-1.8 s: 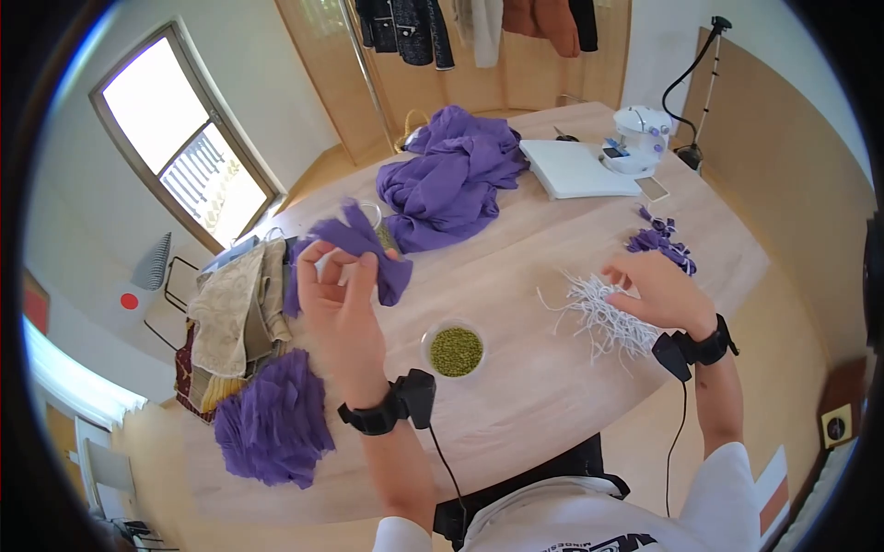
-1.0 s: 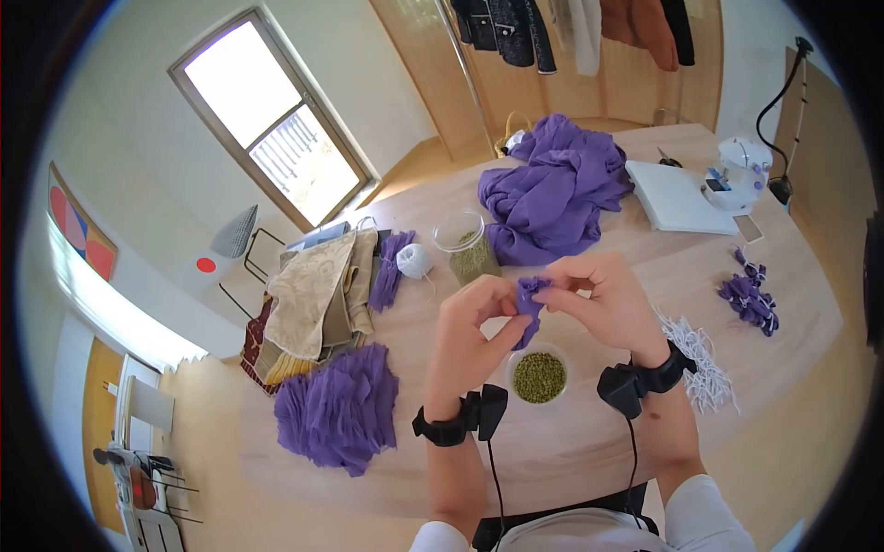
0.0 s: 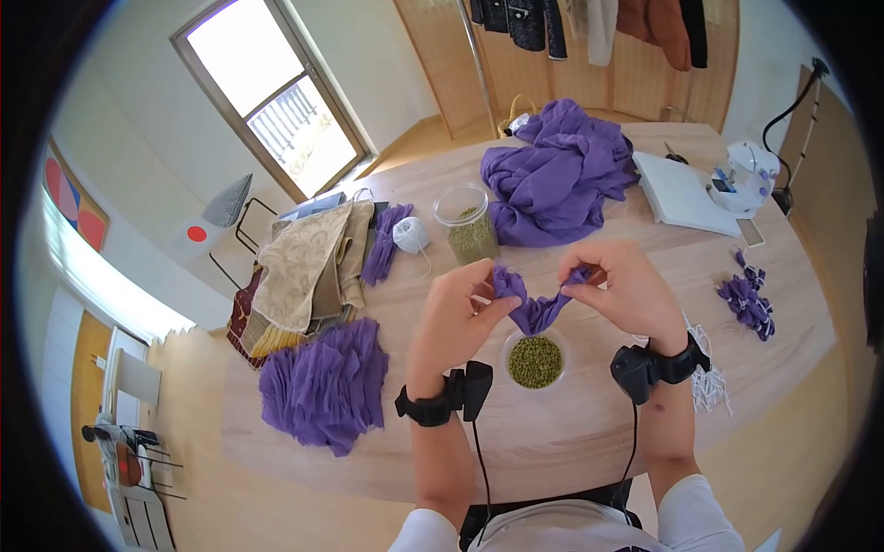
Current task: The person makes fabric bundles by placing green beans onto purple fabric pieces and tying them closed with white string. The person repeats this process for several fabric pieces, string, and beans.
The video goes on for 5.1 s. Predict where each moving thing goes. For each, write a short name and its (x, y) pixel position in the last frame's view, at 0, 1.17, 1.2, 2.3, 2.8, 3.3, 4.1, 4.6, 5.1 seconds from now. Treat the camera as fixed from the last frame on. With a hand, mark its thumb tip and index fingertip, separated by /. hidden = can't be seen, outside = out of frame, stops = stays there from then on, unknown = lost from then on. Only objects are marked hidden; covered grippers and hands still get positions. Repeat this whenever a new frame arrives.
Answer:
thin purple fabric piece: (535, 309) (537, 334) (537, 333) (543, 308) (541, 294) (543, 300) (518, 278) (523, 274) (531, 263)
left hand: (515, 304)/(508, 286) (542, 332)/(538, 318) (541, 332)/(537, 318) (544, 321)/(528, 317) (537, 315)/(517, 318) (523, 309)/(513, 308) (507, 272)/(496, 288) (489, 262)/(480, 280) (524, 269)/(514, 266)
right hand: (568, 292)/(565, 277) (572, 303)/(561, 294) (573, 301)/(561, 293) (563, 290)/(560, 264) (554, 290)/(558, 250) (559, 275)/(556, 243) (531, 286)/(547, 268) (543, 275)/(556, 269) (533, 283)/(532, 278)

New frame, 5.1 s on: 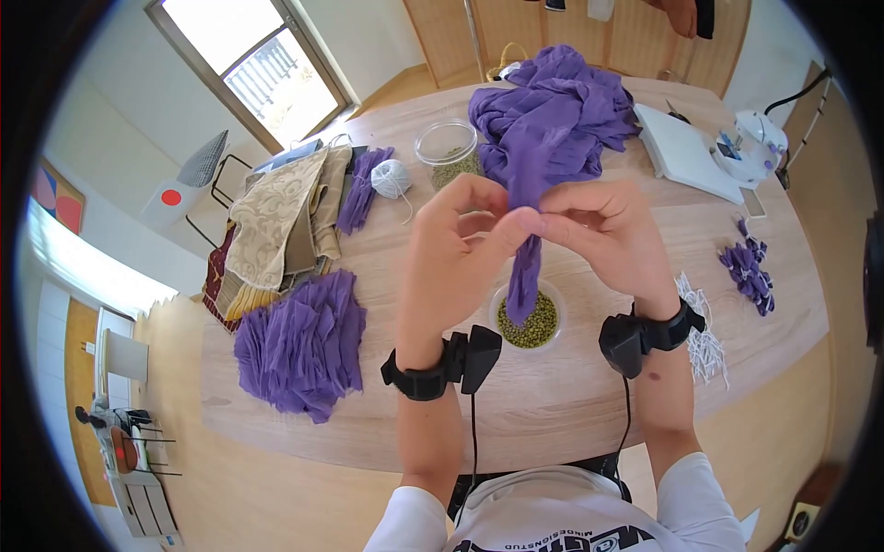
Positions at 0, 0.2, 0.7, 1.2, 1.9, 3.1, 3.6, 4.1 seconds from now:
thin purple fabric piece: (526, 207) (519, 213) (517, 184) (518, 216) (339, 268) (325, 312) stops
left hand: (523, 210)/(510, 207) (519, 210)/(520, 202) (409, 176)/(425, 162) (496, 184)/(489, 162) (310, 239)/(296, 230) (417, 310)/(420, 320) stops
right hand: (534, 227)/(532, 221) (542, 217)/(538, 214) (625, 138)/(620, 148) (537, 189)/(544, 171) (477, 287)/(471, 230) (590, 275)/(593, 276) stops

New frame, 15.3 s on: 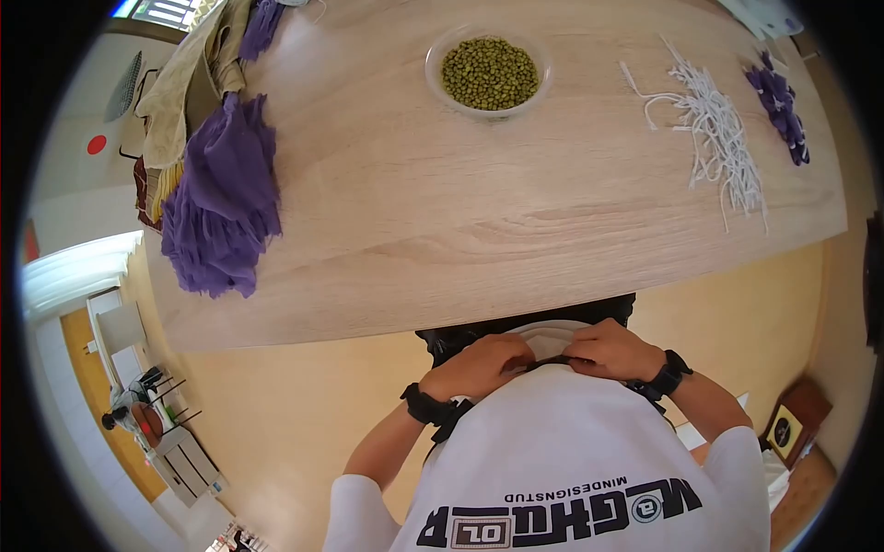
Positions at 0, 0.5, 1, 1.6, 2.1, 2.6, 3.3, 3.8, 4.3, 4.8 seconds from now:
left hand: (530, 376)/(529, 362) (530, 387)/(527, 367) (481, 404)/(479, 390) (471, 404)/(476, 390) (473, 399)/(474, 395) (475, 390)/(472, 387) (467, 393)/(459, 389) (466, 395)/(457, 396) (470, 375)/(463, 380) (436, 388)/(434, 385)
right hand: (571, 367)/(572, 360) (567, 382)/(555, 369) (562, 383)/(557, 374) (532, 372)/(527, 362) (510, 384)/(509, 373) (505, 390)/(497, 374) (512, 386)/(507, 373) stops

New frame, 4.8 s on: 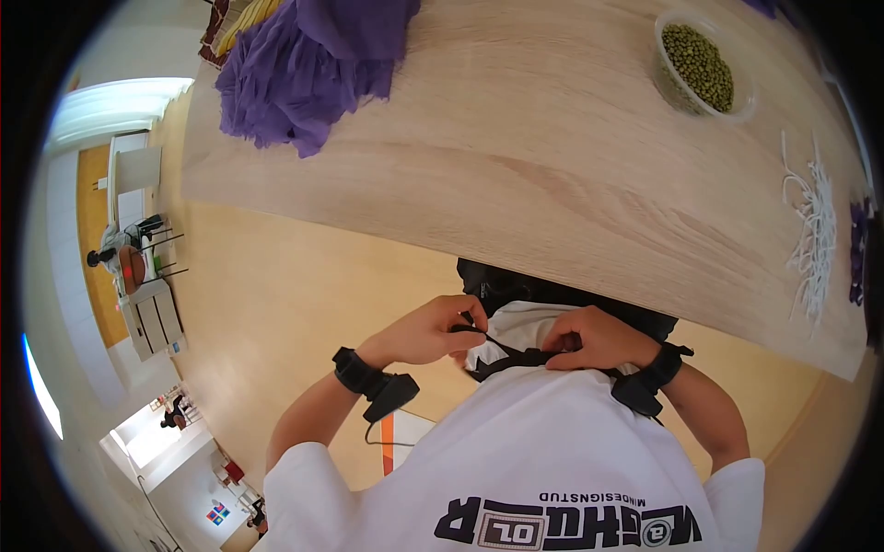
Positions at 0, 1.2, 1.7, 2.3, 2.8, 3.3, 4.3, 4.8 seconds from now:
left hand: (482, 339)/(478, 334) (515, 365)/(516, 360) (523, 364)/(524, 361) (526, 363)/(528, 361) (532, 365)/(533, 356) (527, 360)/(525, 358) (529, 353)/(524, 351) (534, 349)/(527, 348)
right hand: (552, 369)/(550, 353) (559, 365)/(553, 354) (556, 359)/(555, 349) (581, 364)/(566, 353) (566, 372)/(560, 359) (567, 370)/(559, 356) (566, 366)/(563, 350) (567, 363)/(563, 348)

